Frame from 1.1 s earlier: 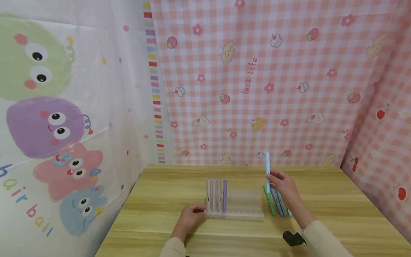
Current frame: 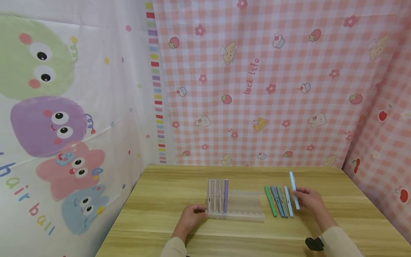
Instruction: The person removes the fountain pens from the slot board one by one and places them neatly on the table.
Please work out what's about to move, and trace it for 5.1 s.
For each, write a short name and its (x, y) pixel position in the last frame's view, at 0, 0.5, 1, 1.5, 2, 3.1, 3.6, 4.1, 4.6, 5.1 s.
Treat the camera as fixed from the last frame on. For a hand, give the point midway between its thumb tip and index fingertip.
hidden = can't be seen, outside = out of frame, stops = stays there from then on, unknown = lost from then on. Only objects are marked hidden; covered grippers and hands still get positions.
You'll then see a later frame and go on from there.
light blue fountain pen: (294, 191) (300, 200) (299, 201) (297, 202) stops
right hand: (289, 188) (294, 197) (293, 199) (294, 197) (295, 196) (293, 187) (270, 178) (243, 186) (231, 195) (224, 195)

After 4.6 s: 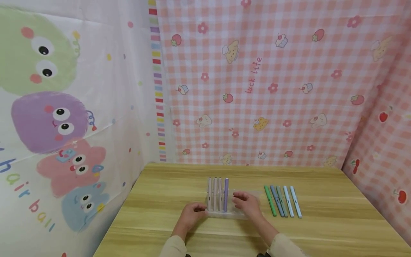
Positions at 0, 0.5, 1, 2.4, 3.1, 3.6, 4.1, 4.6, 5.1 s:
purple fountain pen: (226, 194) (226, 194) (226, 195) (246, 180) (277, 177) (287, 182) (297, 186) (305, 192) (309, 197)
right hand: (231, 194) (225, 194) (223, 194) (244, 178) (273, 173) (282, 177) (291, 182) (297, 189) (299, 193)

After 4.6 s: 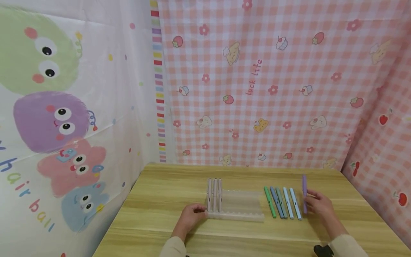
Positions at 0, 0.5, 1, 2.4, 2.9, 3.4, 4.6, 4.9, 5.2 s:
purple fountain pen: (305, 193) (309, 198) hidden (303, 203) stops

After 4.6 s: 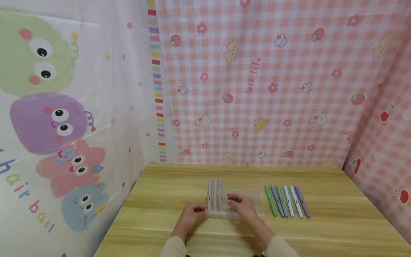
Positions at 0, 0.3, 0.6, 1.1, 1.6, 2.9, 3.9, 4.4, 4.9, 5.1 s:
dusty pink fountain pen: (220, 194) (220, 194) (220, 194) (220, 195) (222, 194) (253, 180) (287, 180) (301, 184) (308, 188) (309, 190)
right hand: (226, 194) (223, 194) (220, 193) (218, 194) (219, 192) (250, 173) (281, 177) (295, 180) (301, 183) (302, 186)

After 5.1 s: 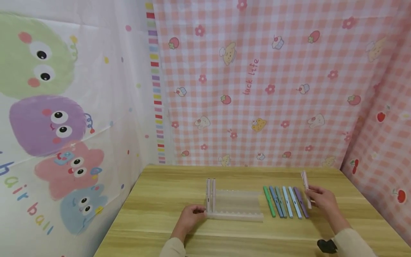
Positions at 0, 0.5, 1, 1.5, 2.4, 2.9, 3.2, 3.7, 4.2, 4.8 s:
dusty pink fountain pen: (307, 190) (314, 199) (313, 202) (310, 204) (307, 202) stops
right hand: (300, 186) (307, 193) (305, 197) (304, 197) (303, 193) (279, 180) (266, 178) (250, 180) (237, 183) (224, 192)

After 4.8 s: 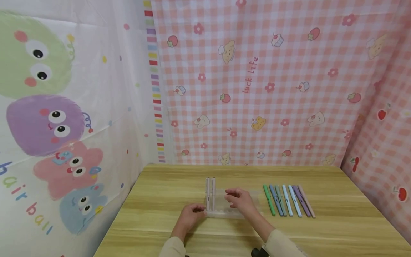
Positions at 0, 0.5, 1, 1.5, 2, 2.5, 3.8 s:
pale beige-pink fountain pen: (213, 194) (213, 194) (213, 194) (214, 194) (216, 188) (217, 186) (260, 174)
right hand: (224, 191) (215, 194) (213, 193) (212, 194) (214, 186) (216, 181) (257, 167)

